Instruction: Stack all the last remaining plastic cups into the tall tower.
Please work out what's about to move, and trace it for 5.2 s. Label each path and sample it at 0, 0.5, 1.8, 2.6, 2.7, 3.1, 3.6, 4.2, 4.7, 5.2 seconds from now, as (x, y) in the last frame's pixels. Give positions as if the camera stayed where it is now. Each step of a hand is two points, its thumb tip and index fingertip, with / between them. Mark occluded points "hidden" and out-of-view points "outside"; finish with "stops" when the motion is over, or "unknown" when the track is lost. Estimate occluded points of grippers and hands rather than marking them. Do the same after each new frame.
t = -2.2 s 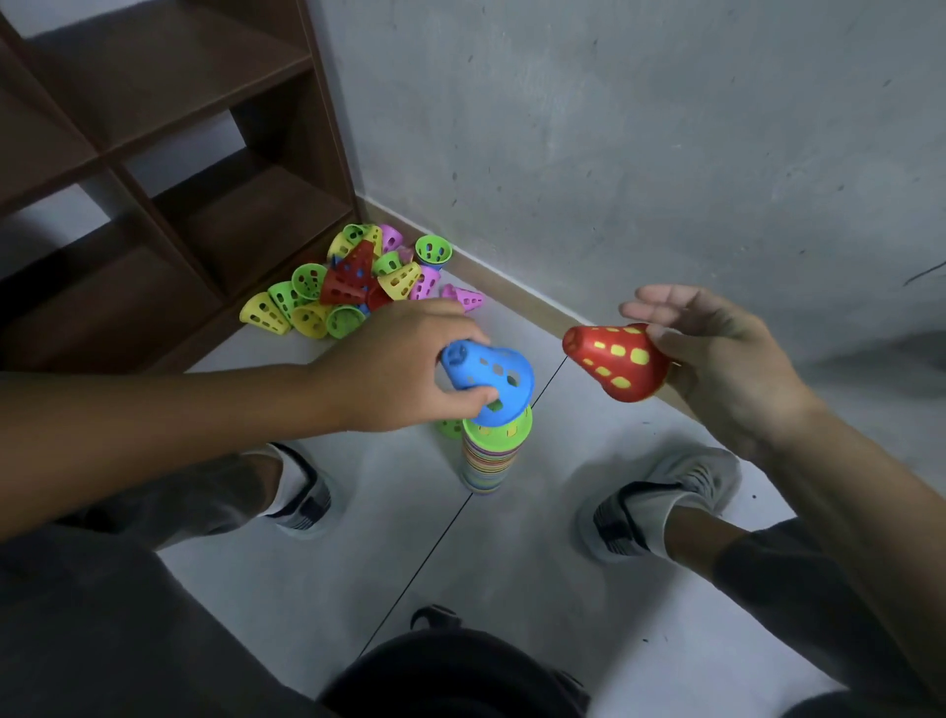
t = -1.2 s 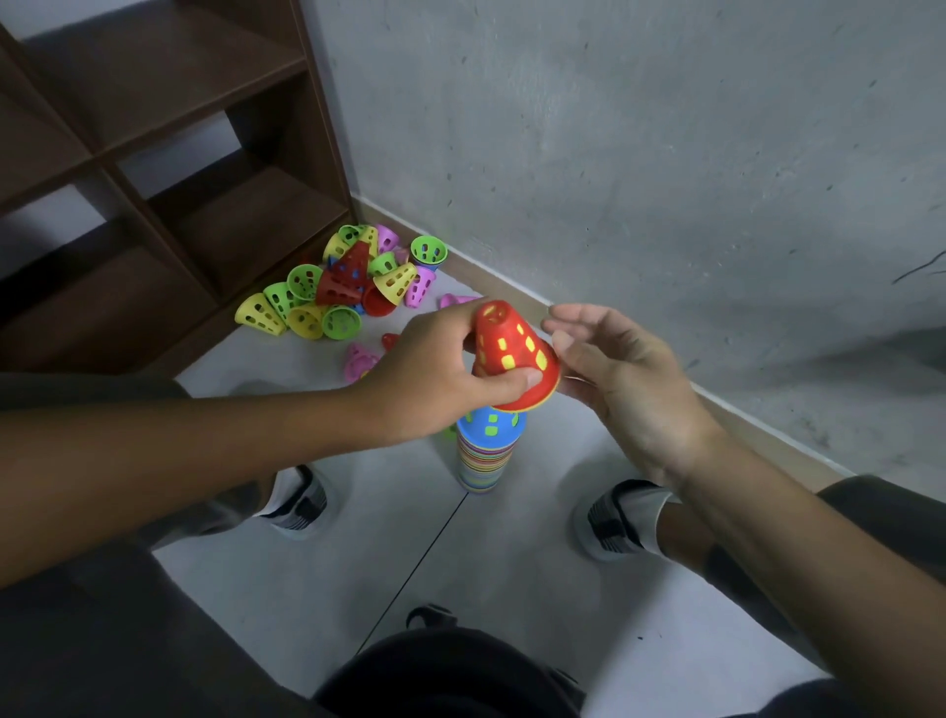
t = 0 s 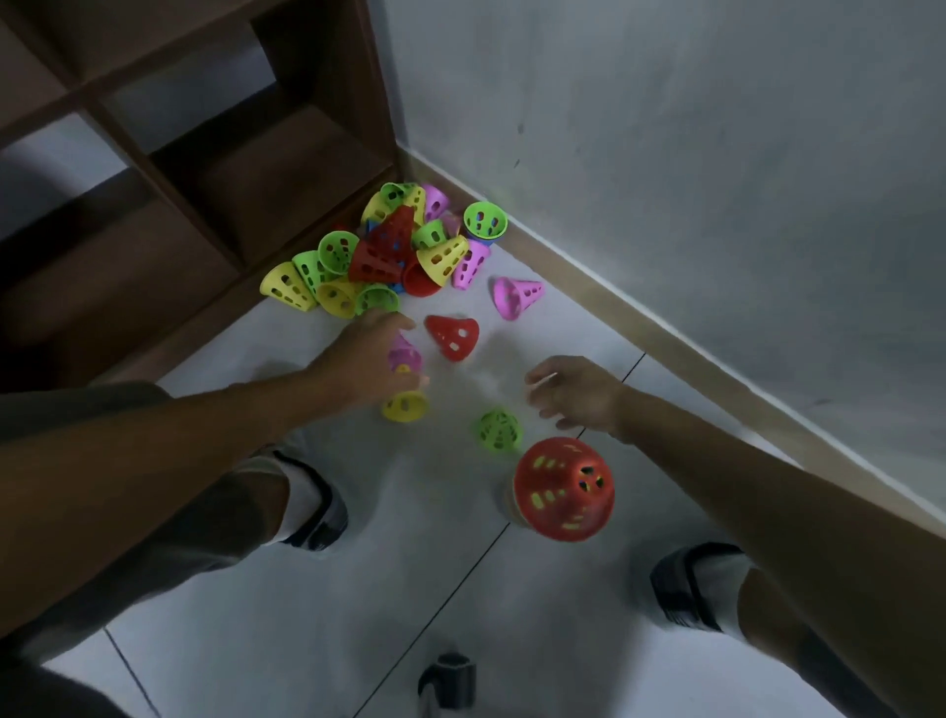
green plastic cup: (500, 431) (497, 425) (519, 329) (583, 327) (604, 323) (724, 373) (772, 569) (687, 556) (680, 588) (703, 581)
pink plastic cup: (516, 296) (516, 296) (509, 286) (557, 275) (573, 269) (661, 273) (643, 367) (587, 406) (594, 487) (566, 533)
red plastic cup: (452, 336) (452, 336) (447, 327) (450, 311) (462, 304) (516, 280) (497, 321) (512, 329) (530, 372) (530, 383)
yellow plastic cup: (404, 403) (404, 392) (449, 372) (429, 364) (435, 358) (447, 356) (389, 410) (428, 417) (429, 452) (428, 455)
pink plastic cup: (404, 355) (400, 353) (401, 323) (402, 291) (416, 276) hidden hidden hidden hidden hidden
left hand: (423, 380)/(413, 325) (426, 387)/(407, 333) (445, 335)/(423, 331) (427, 306)/(420, 307) (440, 296)/(436, 297) (488, 260)/(479, 267) (456, 286)/(430, 335) (487, 312)/(455, 356) (482, 342)/(446, 380) (491, 354)/(468, 393)
right hand: (531, 401)/(530, 390) (498, 445)/(490, 410) (493, 315)/(503, 294) (564, 308)/(567, 259) (581, 304)/(582, 247) (682, 358)/(666, 246) (695, 563)/(666, 381) (660, 536)/(642, 421) (672, 567)/(664, 494) (679, 594)/(668, 492)

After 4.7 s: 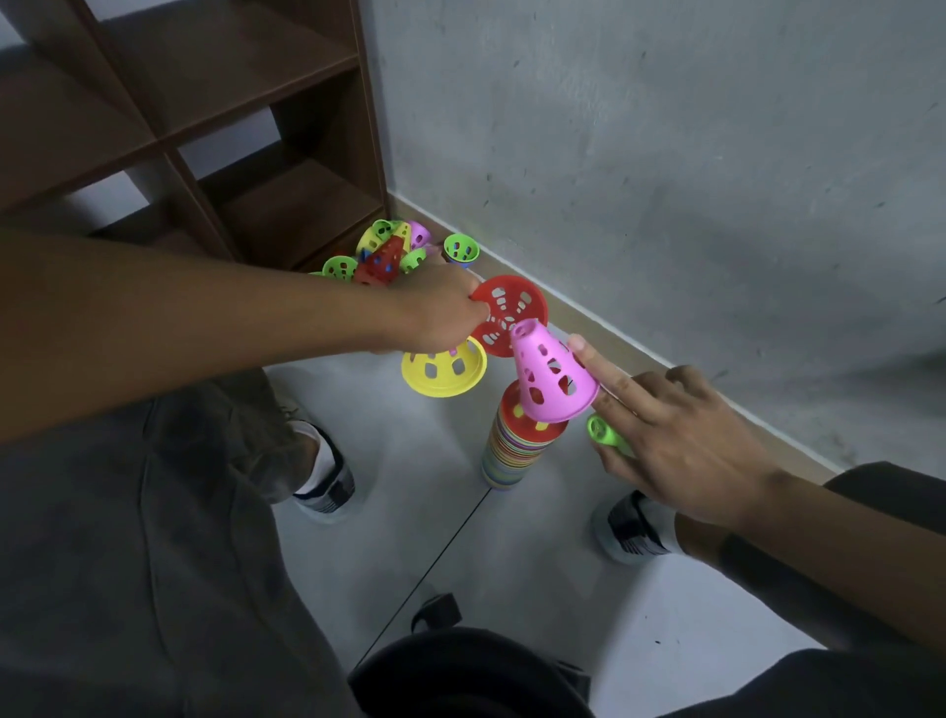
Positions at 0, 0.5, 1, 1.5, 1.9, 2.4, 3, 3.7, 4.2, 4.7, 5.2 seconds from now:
green plastic cup: (606, 434) (623, 442) (571, 341) (530, 399) (533, 400) (533, 400) hidden hidden hidden hidden hidden
pink plastic cup: (550, 373) (535, 405) (535, 405) hidden hidden hidden hidden hidden hidden hidden hidden
red plastic cup: (507, 312) (507, 323) (490, 308) (506, 290) (582, 286) (593, 314) (537, 400) (537, 400) (537, 400) (537, 400) hidden
yellow plastic cup: (443, 366) (442, 372) (428, 359) (442, 348) (516, 324) (484, 329) (530, 316) (577, 330) (601, 326) (572, 318) (550, 420)
pink plastic cup: hidden hidden hidden hidden (547, 205) (500, 239) (539, 246) (576, 265) (563, 282) (558, 268) (531, 371)
left hand: (475, 297)/(453, 320) (481, 306)/(466, 332) (463, 290)/(448, 320) (476, 273)/(459, 291) (554, 248)/(538, 254) (514, 300)/(508, 277) (573, 273)/(559, 247) (611, 250)/(601, 264) (602, 274)/(573, 251) (591, 283)/(575, 255) (558, 395)/(552, 343)
right hand: (601, 424)/(595, 385) (609, 450)/(601, 399) (565, 325)/(565, 316) (540, 363)/(535, 353) (625, 221)/(552, 285) (580, 295)/(580, 294) (556, 352)/(543, 332) (611, 320)/(608, 329) (637, 305)/(630, 336) (611, 349)/(593, 319) (600, 426)/(586, 377)

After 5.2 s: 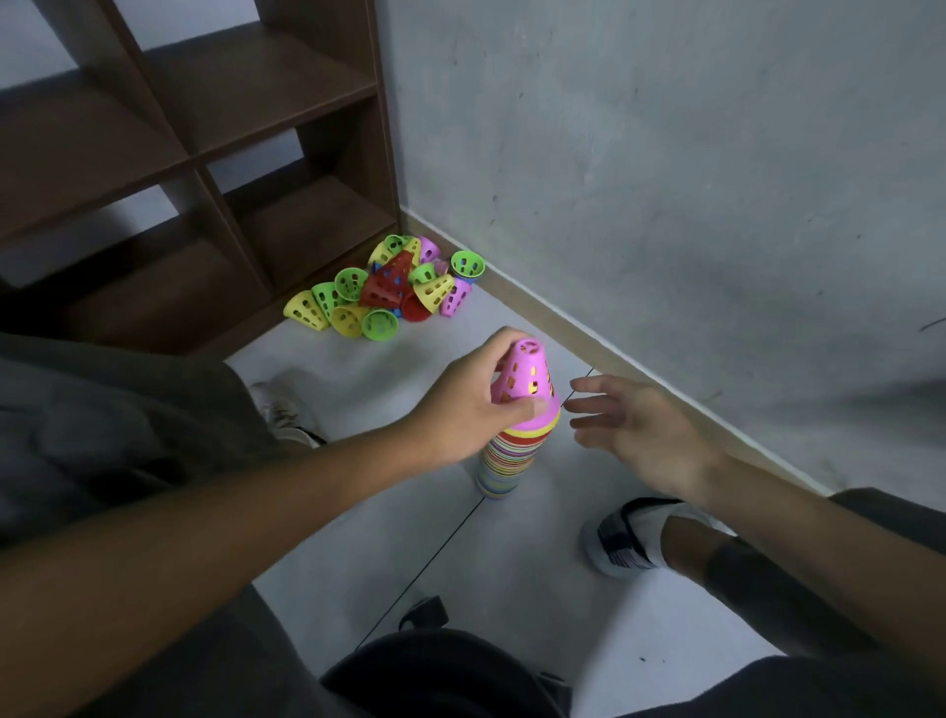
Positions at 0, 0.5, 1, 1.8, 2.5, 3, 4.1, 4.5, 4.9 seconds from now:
tall tower of stacked cups: (510, 452) (502, 455) (469, 419) (401, 380) (360, 351) (370, 368) (360, 354) stops
pink plastic cup: (525, 383) (511, 393) (439, 349) (370, 316) (347, 285) (345, 304) stops
red plastic cup: (381, 293) (381, 293) (381, 293) (381, 293) (381, 293) (381, 293) (385, 297) (377, 307) (367, 311)
green plastic cup: (350, 283) (350, 283) (350, 283) (350, 283) (350, 283) (350, 283) (342, 291) (333, 304) (316, 308)
yellow plastic cup: (433, 292) (433, 292) (433, 292) (433, 292) (433, 292) (433, 292) (428, 290) (426, 313) (429, 310)
pink plastic cup: (455, 298) (455, 298) (455, 298) (455, 298) (455, 298) (455, 298) (455, 298) (442, 286) (443, 281)
left hand: (539, 405)/(537, 355) (533, 428)/(515, 377) (469, 376)/(440, 338) (403, 335)/(366, 292) (376, 300)/(344, 264) (293, 232)/(311, 266) (387, 315)/(386, 288) (386, 323)/(375, 302) (367, 322)/(358, 303)
right hand: (582, 437)/(571, 390) (563, 392)/(554, 366) (509, 378)/(507, 396) (438, 340)/(415, 379) (382, 322)/(366, 350) (379, 298)/(378, 353) (416, 274)/(455, 281) (434, 293)/(467, 291) (432, 290)/(455, 289)

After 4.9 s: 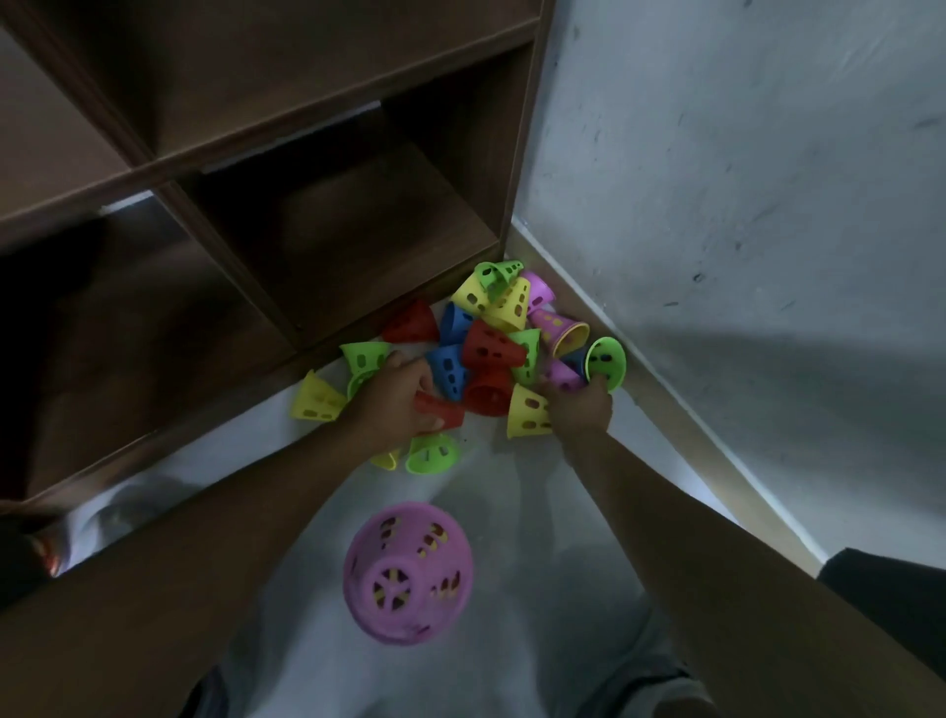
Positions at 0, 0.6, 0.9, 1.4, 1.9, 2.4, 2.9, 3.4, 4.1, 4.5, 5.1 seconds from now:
red plastic cup: (438, 412) (413, 432) (339, 337) (47, 402) (73, 451) (153, 616) (272, 615) outside outside outside hidden
green plastic cup: (362, 386) (325, 410) (319, 426) (288, 512) (388, 518) (361, 629) (390, 663) outside hidden hidden hidden
yellow plastic cup: (529, 413) (540, 452) (528, 443) (525, 442) (544, 467) (533, 691) outside outside hidden hidden hidden
pink plastic cup: (562, 378) (563, 399) (553, 382) (554, 372) (573, 375) (488, 442) (477, 485) (527, 436) (359, 448) (252, 499) (317, 441)
nested blue, red and green cups: (599, 363) (597, 374) (593, 356) (598, 338) (619, 325) (532, 270) (514, 299) (567, 288) (473, 188) (377, 252) (459, 258)
left hand: (435, 425)/(425, 393) (426, 464)/(400, 423) (387, 359)/(364, 344) (61, 378)/(210, 330) (88, 402)/(339, 343) (262, 551)/(308, 439) (365, 565)/(334, 498) (456, 679)/(405, 591) outside/(307, 436) (401, 638)/(305, 505) (334, 621)/(329, 528)
right hand: (539, 378)/(571, 375) (535, 410)/(560, 392) (525, 387)/(554, 374) (521, 374)/(549, 355) (531, 373)/(560, 344) (451, 431)/(490, 313) (434, 466)/(473, 336) (496, 417)/(520, 346) (335, 402)/(433, 239) (254, 456)/(338, 308) (323, 396)/(402, 283)

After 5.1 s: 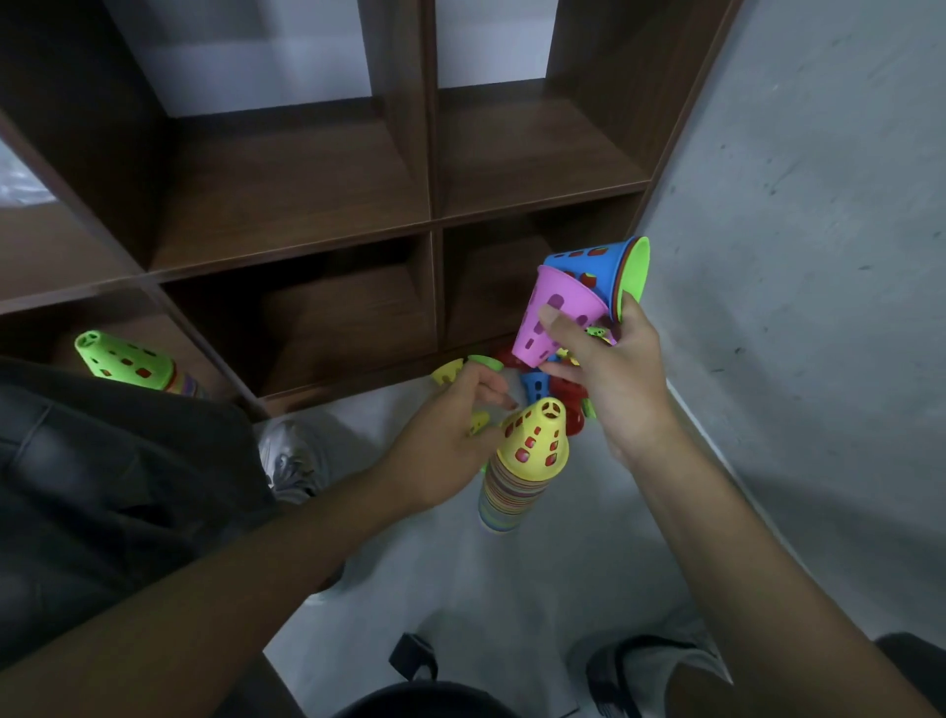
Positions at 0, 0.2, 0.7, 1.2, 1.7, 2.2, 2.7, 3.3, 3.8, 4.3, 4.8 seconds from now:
pink plastic cup: (554, 312) (545, 311) (506, 305) (543, 417) (539, 450) (539, 450) hidden hidden hidden hidden hidden
nested blue, red and green cups: (603, 275) (588, 262) (580, 246) (640, 269) (591, 298) (545, 347) (543, 432) (535, 451) stops
red plastic cup: (564, 413) (564, 413) (564, 413) (564, 413) (564, 413) (564, 413) (564, 413) (564, 413) (564, 413) (564, 413) (538, 407)
left hand: (502, 433)/(504, 395) (512, 345)/(511, 335) (514, 320)/(497, 294) (565, 429)/(532, 391) (584, 402)/(546, 276) (565, 358)/(543, 321) (569, 449)/(552, 410) (501, 356)/(494, 370) (499, 414)/(484, 401) (512, 450)/(479, 430) (498, 439)/(461, 441)
right hand: (545, 310)/(575, 282) (533, 314)/(559, 276) (598, 270)/(570, 269) (700, 245)/(651, 284) (643, 268)/(598, 312) (595, 309)/(582, 355) (612, 350)/(607, 374) (579, 398)/(592, 379) (571, 390)/(595, 372) (555, 379)/(582, 376) (547, 375)/(567, 379)

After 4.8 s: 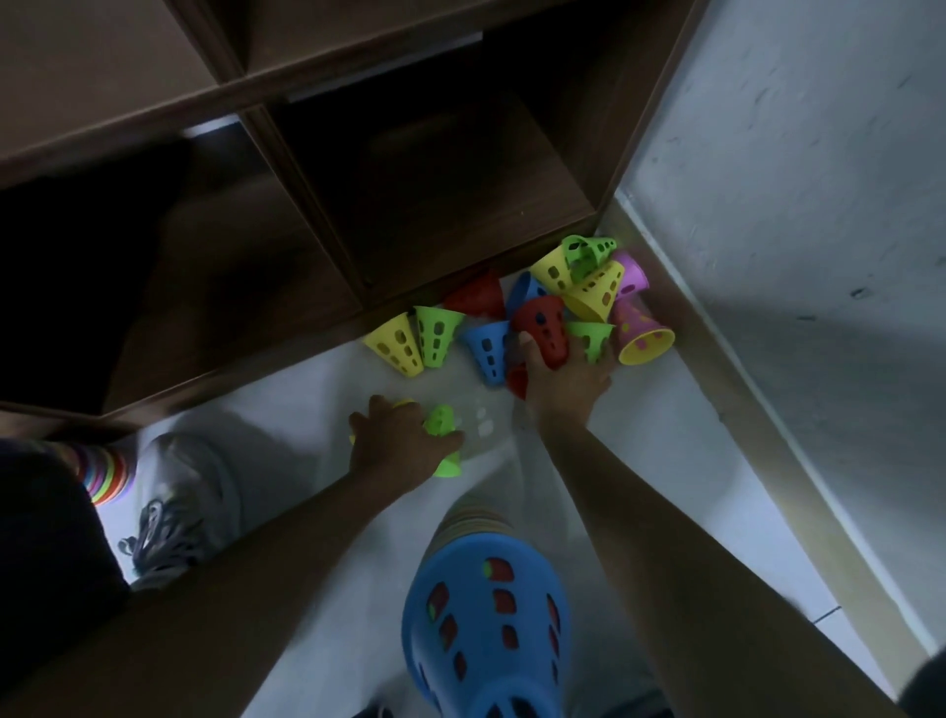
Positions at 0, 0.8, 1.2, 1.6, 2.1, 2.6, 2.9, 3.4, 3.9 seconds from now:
green plastic cup: (443, 438) (452, 409) (396, 475) outside outside outside outside hidden hidden
yellow plastic cup: (399, 406) (404, 422) (314, 332) (326, 581) (321, 579) (424, 689) outside outside outside
red plastic cup: (542, 329) (586, 338) (650, 286) (686, 301) (803, 347) outside outside outside hidden
red plastic cup: (519, 380) (554, 401) (592, 378) (611, 419) (691, 499) (785, 528) (800, 627) (755, 695) hidden
green plastic cup: (591, 339) (629, 343) (699, 287) (739, 290) (837, 312) outside outside outside outside
left hand: (463, 433)/(415, 434) (477, 363)/(431, 398) (447, 420)/(382, 417) outside/(461, 663) outside/(431, 566) outside/(561, 702) outside outside unknown
right hand: (529, 332)/(560, 329) (567, 346)/(581, 344) (623, 293)/(620, 291) (653, 325)/(637, 298) (765, 357)/(736, 348) (925, 348)/(847, 280) outside/(822, 320) unknown

